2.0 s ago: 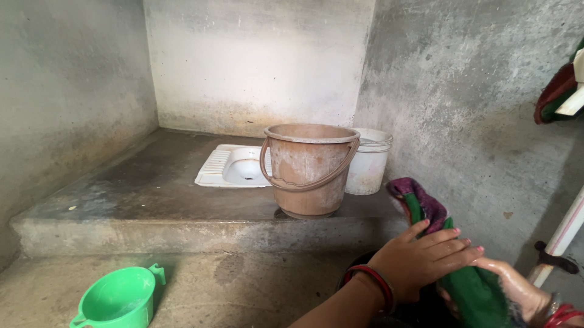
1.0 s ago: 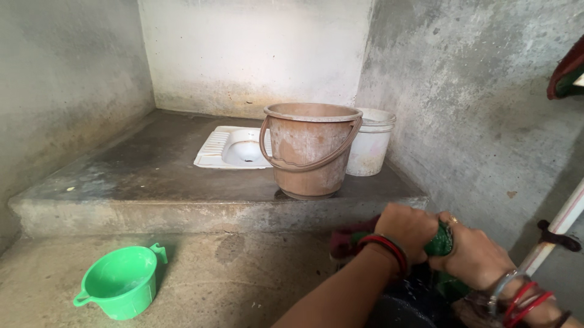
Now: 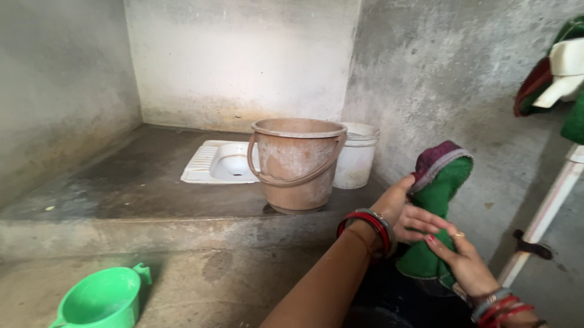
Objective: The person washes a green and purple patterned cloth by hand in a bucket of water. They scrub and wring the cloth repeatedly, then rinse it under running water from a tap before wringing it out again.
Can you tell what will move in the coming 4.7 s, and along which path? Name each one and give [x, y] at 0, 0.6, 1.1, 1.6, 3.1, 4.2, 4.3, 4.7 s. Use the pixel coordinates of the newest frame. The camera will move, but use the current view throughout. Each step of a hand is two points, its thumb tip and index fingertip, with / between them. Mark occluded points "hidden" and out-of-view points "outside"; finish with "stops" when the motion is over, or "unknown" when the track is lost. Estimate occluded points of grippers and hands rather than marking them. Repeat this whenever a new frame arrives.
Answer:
green and purple patterned cloth: [435, 208] [435, 237] [431, 265] [427, 261] [430, 248] [435, 245] [437, 246] [444, 230]
left hand: [407, 178]/[421, 202] [428, 265]/[467, 246] [414, 261]/[460, 236] [407, 258]/[432, 236] [436, 262]/[426, 223] [421, 250]/[417, 234] [427, 259]/[417, 236] [444, 248]/[422, 236]
right hand: [431, 237]/[443, 224] [462, 246]/[444, 256] [450, 242]/[428, 273] [436, 276]/[428, 271] [431, 272]/[445, 237] [440, 268]/[441, 234] [439, 266]/[443, 228] [449, 242]/[457, 204]

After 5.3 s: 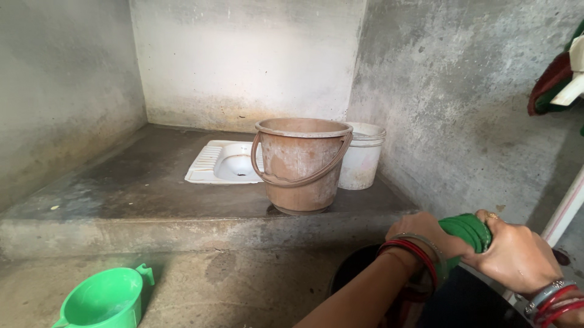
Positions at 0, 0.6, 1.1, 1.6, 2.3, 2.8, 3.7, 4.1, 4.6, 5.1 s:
green and purple patterned cloth: [459, 233] [468, 208] [480, 186] outside outside outside outside outside outside hidden
left hand: [468, 261]/[436, 246] [484, 234]/[440, 214] [459, 194]/[461, 180] outside/[528, 160] outside outside outside outside [498, 110]/[484, 79] [298, 200]/[293, 180]
right hand: [460, 254]/[481, 218] [475, 229]/[509, 148] [478, 206]/[488, 194] outside outside outside outside outside [504, 89]/[496, 73] [300, 190]/[298, 180]

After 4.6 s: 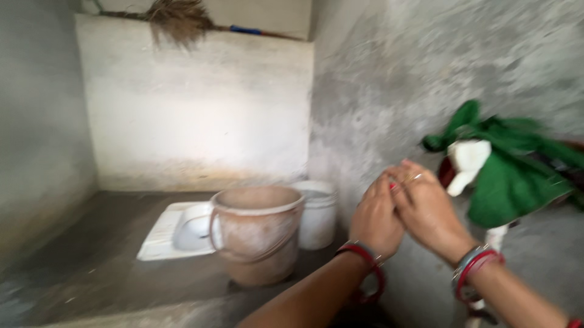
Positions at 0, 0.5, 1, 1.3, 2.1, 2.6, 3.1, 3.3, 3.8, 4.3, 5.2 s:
left hand: [395, 203]/[383, 173] [225, 301]/[222, 277] outside/[172, 318] outside/[172, 317] outside unknown
right hand: [396, 186]/[390, 169] [229, 288]/[230, 273] outside/[184, 312] outside/[183, 314] outside outside outside outside outside outside outside

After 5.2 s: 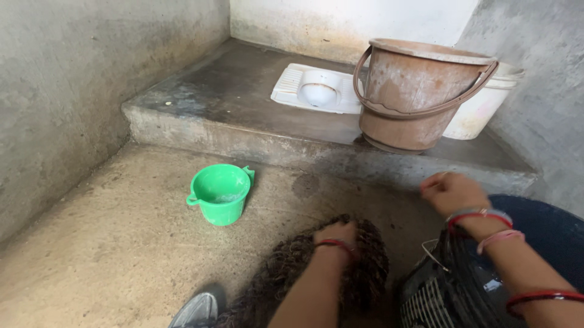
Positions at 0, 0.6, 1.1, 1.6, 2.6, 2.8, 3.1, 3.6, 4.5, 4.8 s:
dark blue bucket with white stripes: [497, 273] [497, 273] [573, 277] [489, 247] [340, 224] [337, 223] [327, 225] [319, 227] [333, 230] [338, 229]
left hand: [357, 250]/[350, 228] [461, 195]/[440, 184] [478, 233]/[452, 219] [447, 222]/[437, 221] [329, 242]/[326, 241] [328, 239]/[329, 247] [335, 246]/[325, 246] [325, 249]/[313, 247] [329, 237]/[320, 240] [331, 235]/[324, 239]
right hand: [427, 192]/[426, 188] [443, 186]/[439, 185] [461, 217]/[461, 212] [450, 218]/[456, 214] [342, 244]/[350, 234] [351, 244]/[356, 237] [358, 245]/[363, 238] [337, 245]/[348, 237] [356, 253]/[391, 252] [358, 250]/[395, 252]

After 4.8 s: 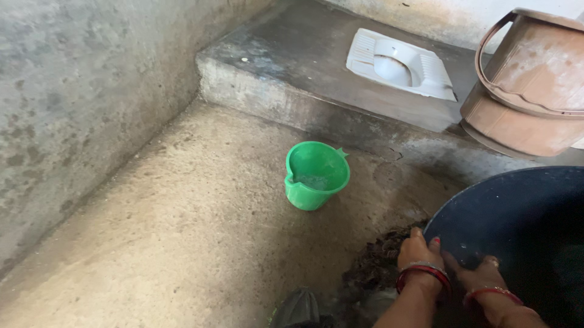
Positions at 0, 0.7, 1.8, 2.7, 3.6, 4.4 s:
dark brown patterned garment: [374, 282] [372, 280] [381, 272] stops
dark blue bucket with white stripes: [520, 248] [529, 241] [511, 228] [518, 229] [538, 244] [559, 242]
left hand: [436, 238]/[421, 240] [428, 239]/[421, 231] [426, 225]/[423, 244] [439, 226]/[441, 235] [470, 228]/[472, 241] [455, 234]/[455, 247]
right hand: [446, 255]/[487, 264] [459, 251]/[512, 253] [445, 246]/[483, 246] [470, 251]/[501, 251] [483, 250]/[500, 256] [461, 248]/[492, 251]

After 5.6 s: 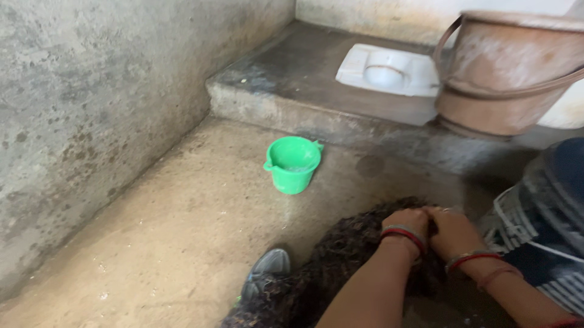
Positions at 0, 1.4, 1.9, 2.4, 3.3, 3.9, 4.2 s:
dark brown patterned garment: [351, 260] [451, 227] [416, 274] [407, 265] [409, 279] [401, 273] [398, 267]
left hand: [420, 233]/[419, 225] [439, 182]/[425, 167] [421, 220]/[402, 216] [423, 270]/[409, 288] [415, 215]/[408, 215] [430, 282]/[418, 280] [418, 219]/[408, 202]
right hand: [435, 230]/[426, 208] [446, 198]/[465, 166] [412, 231]/[424, 220] [432, 285]/[449, 282] [423, 227]/[423, 229] [438, 287]/[447, 279] [430, 231]/[437, 235]

